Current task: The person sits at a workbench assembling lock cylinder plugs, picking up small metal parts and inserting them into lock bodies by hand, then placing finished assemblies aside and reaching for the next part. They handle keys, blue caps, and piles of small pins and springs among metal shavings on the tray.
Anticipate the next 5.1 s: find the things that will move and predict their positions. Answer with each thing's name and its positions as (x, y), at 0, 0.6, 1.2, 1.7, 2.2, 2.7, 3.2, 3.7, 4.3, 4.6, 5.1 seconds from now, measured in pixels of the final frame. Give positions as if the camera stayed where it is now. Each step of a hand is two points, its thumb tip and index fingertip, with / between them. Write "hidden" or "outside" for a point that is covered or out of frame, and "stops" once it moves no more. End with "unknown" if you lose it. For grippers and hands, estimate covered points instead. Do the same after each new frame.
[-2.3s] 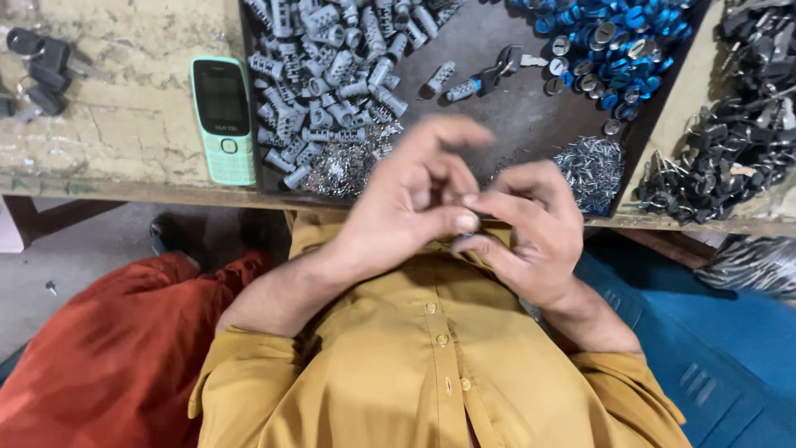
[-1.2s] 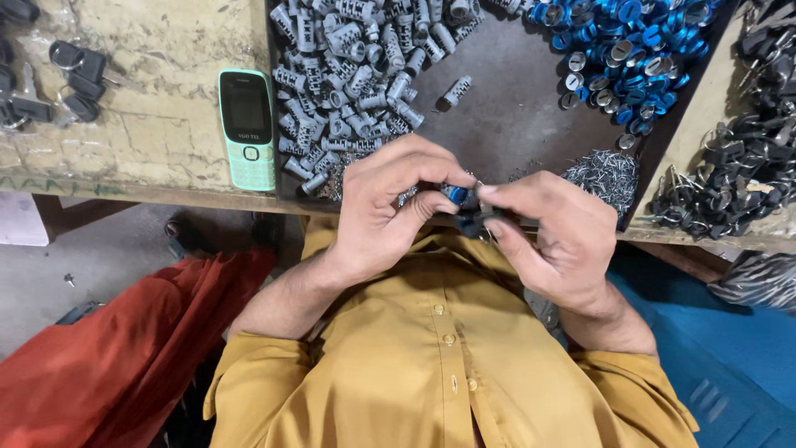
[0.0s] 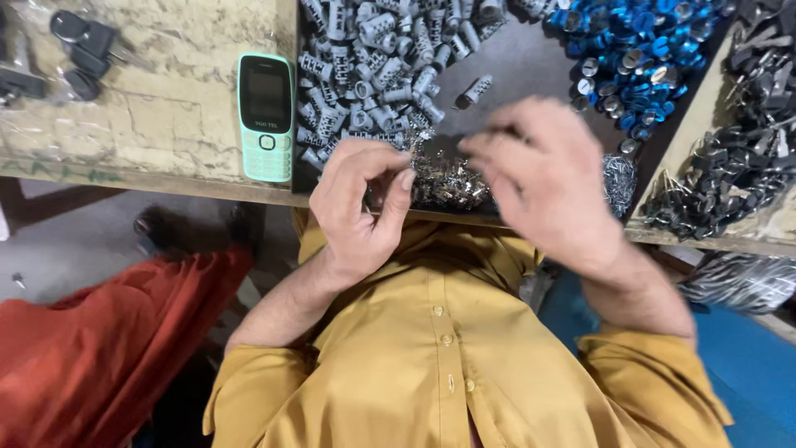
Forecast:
left hand: (413, 168)/(399, 156) (430, 188)/(423, 170) (483, 253)/(482, 245) (463, 213)/(462, 209) (485, 207)/(474, 205) (503, 205)/(493, 205) (502, 207)/(494, 209) (492, 206)/(488, 206) (486, 217)/(482, 218) (514, 234)/(506, 234) (530, 218)/(529, 224)
right hand: (475, 160)/(473, 144) (483, 178)/(482, 166) (485, 247)/(502, 251) (552, 162)/(567, 152) (522, 198)/(531, 197) (511, 207)/(525, 200) (517, 210)/(525, 204) (580, 193)/(599, 165) (614, 198)/(626, 205) (604, 218)/(599, 218) (541, 226)/(557, 224)

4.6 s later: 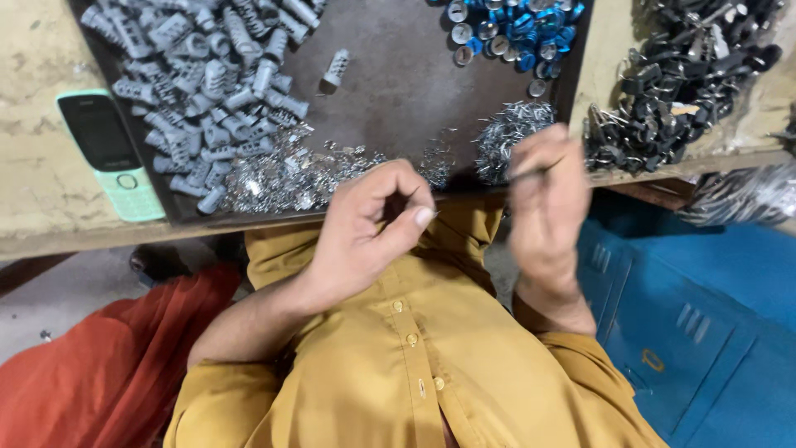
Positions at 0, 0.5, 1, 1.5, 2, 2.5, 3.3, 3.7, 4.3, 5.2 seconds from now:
grey slotted lock plug: (335, 71) (335, 71) (335, 71) (335, 71) (335, 71) (335, 71) (378, 135) (396, 185) (394, 204) (357, 181)
left hand: (425, 213)/(417, 215) (435, 192)/(438, 198) (453, 188)/(457, 192) (501, 191)/(500, 192) (517, 178)/(515, 181) (515, 187)/(513, 188) (354, 188)/(349, 189) (365, 191)/(362, 193) (388, 204)/(361, 203) (350, 181)/(348, 175)
right hand: (520, 172)/(522, 171) (447, 198)/(466, 192) (466, 194)/(485, 188) (501, 194)/(526, 192) (513, 183)/(536, 177) (516, 187)/(539, 182) (385, 126)/(367, 105) (405, 177)/(390, 164) (403, 192)/(392, 181) (469, 49)/(474, 33)

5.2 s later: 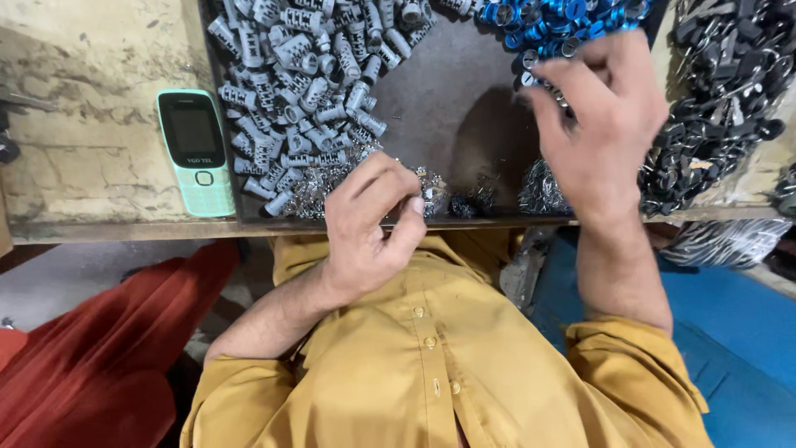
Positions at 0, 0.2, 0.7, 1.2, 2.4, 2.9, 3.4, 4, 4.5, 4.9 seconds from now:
grey slotted lock plug: (417, 199) (419, 199) hidden hidden (459, 214) hidden hidden hidden hidden hidden
blue lock cap: hidden hidden (471, 207) hidden (466, 213) (456, 208) (447, 204) (440, 213) (458, 227) (456, 196)
black-headed keys on a ring: hidden hidden hidden hidden (479, 245) (488, 230) (468, 195) (481, 194) (494, 220) (458, 232)
left hand: (413, 199)/(415, 193) (417, 198)/(418, 188) (464, 230)/(455, 220) (470, 235)/(479, 212) (476, 222)/(477, 202) (464, 230)/(480, 218) (441, 213)/(447, 191) (424, 210)/(447, 200) (451, 224)/(461, 219) (432, 251)/(454, 237)
right hand: (531, 93)/(542, 81) (565, 76)/(566, 56) (473, 221)/(480, 196) (448, 237)/(466, 218) (496, 234)/(498, 215) (493, 227)/(513, 205) (466, 203)/(465, 155) (443, 251)/(459, 202) (436, 247)/(479, 213) (466, 237)/(453, 201)

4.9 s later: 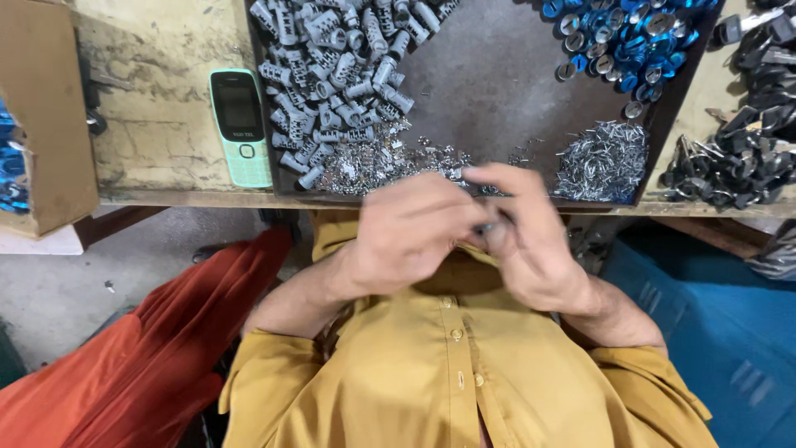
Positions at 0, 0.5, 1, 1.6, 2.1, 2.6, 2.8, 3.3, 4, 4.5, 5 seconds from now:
grey slotted lock plug: hidden (465, 70) (463, 88) stops
blue lock cap: (485, 176) (483, 133) (481, 87) stops
black-headed keys on a ring: (485, 212) (506, 72) (507, 79) stops
left hand: (457, 230)/(478, 215) (321, 191)/(304, 179) (249, 187)/(226, 169) (254, 191)/(234, 160) (388, 202)/(388, 186) (441, 240)/(442, 233) (460, 235)/(454, 224) (446, 192)/(434, 196) (457, 193)/(443, 193) stops
right hand: (495, 219)/(482, 180) (482, 121)/(475, 88) (443, 149)/(446, 144) (449, 144)/(425, 133) (442, 146)/(432, 139) (453, 234)/(464, 226) (468, 231)/(481, 227) (553, 163)/(559, 150) (553, 156)/(562, 147) (547, 145)/(554, 140) (566, 150)/(573, 139)

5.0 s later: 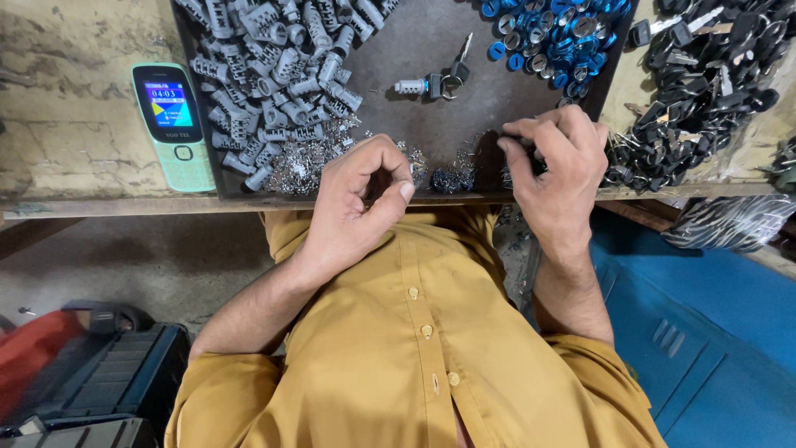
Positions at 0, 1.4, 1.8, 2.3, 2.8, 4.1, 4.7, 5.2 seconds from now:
left hand: (407, 186)/(396, 186) (457, 196)/(456, 196) (460, 209)/(453, 206) (446, 194)/(441, 194) (447, 199)/(440, 199) (394, 147)/(395, 151) (390, 158)/(389, 163) (409, 165)/(413, 174)
right hand: (505, 144)/(511, 134) (474, 193)/(481, 191) (474, 204)/(479, 194) (552, 178)/(555, 173) (578, 153)/(584, 155) (494, 148)/(499, 137) (419, 139)/(427, 128) (422, 170)/(438, 165)

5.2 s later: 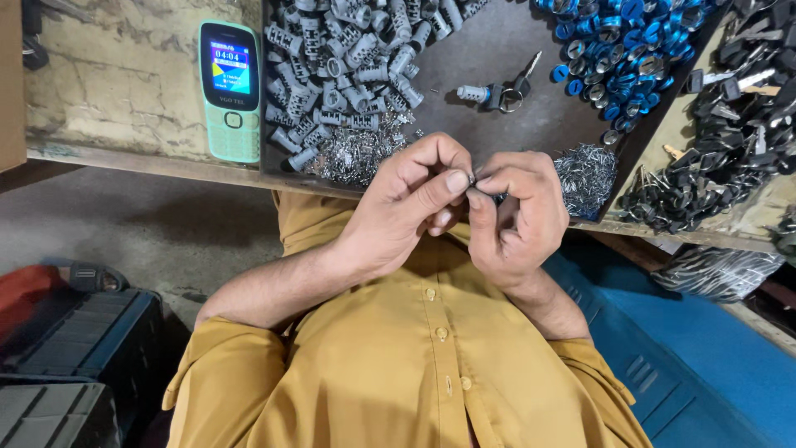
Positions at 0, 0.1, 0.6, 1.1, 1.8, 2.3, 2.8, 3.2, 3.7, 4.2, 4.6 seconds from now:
grey slotted lock plug: hidden hidden hidden hidden (467, 171) (466, 200) (470, 192) (449, 190) (456, 193) (470, 195) hidden
blue lock cap: hidden hidden hidden hidden hidden hidden hidden hidden (498, 157) (479, 197) hidden
left hand: (460, 173)/(460, 183) (460, 176)/(462, 185) (470, 187)/(464, 189) (412, 159)/(407, 164) (435, 174)/(430, 174) (452, 202)/(433, 197) (452, 199)/(451, 190) (446, 188)/(441, 181) (455, 201)/(455, 188) (472, 204)/(466, 193) (479, 197)/(479, 187)
right hand: (471, 181)/(489, 179) (473, 183)/(491, 181) (475, 188)/(496, 187) (425, 107)/(425, 75) (462, 169)/(464, 151) (465, 188)/(469, 174) (480, 193)/(487, 178) (488, 164)/(502, 145) (512, 172)/(515, 159) (485, 204)/(486, 187) (462, 199)/(478, 171)

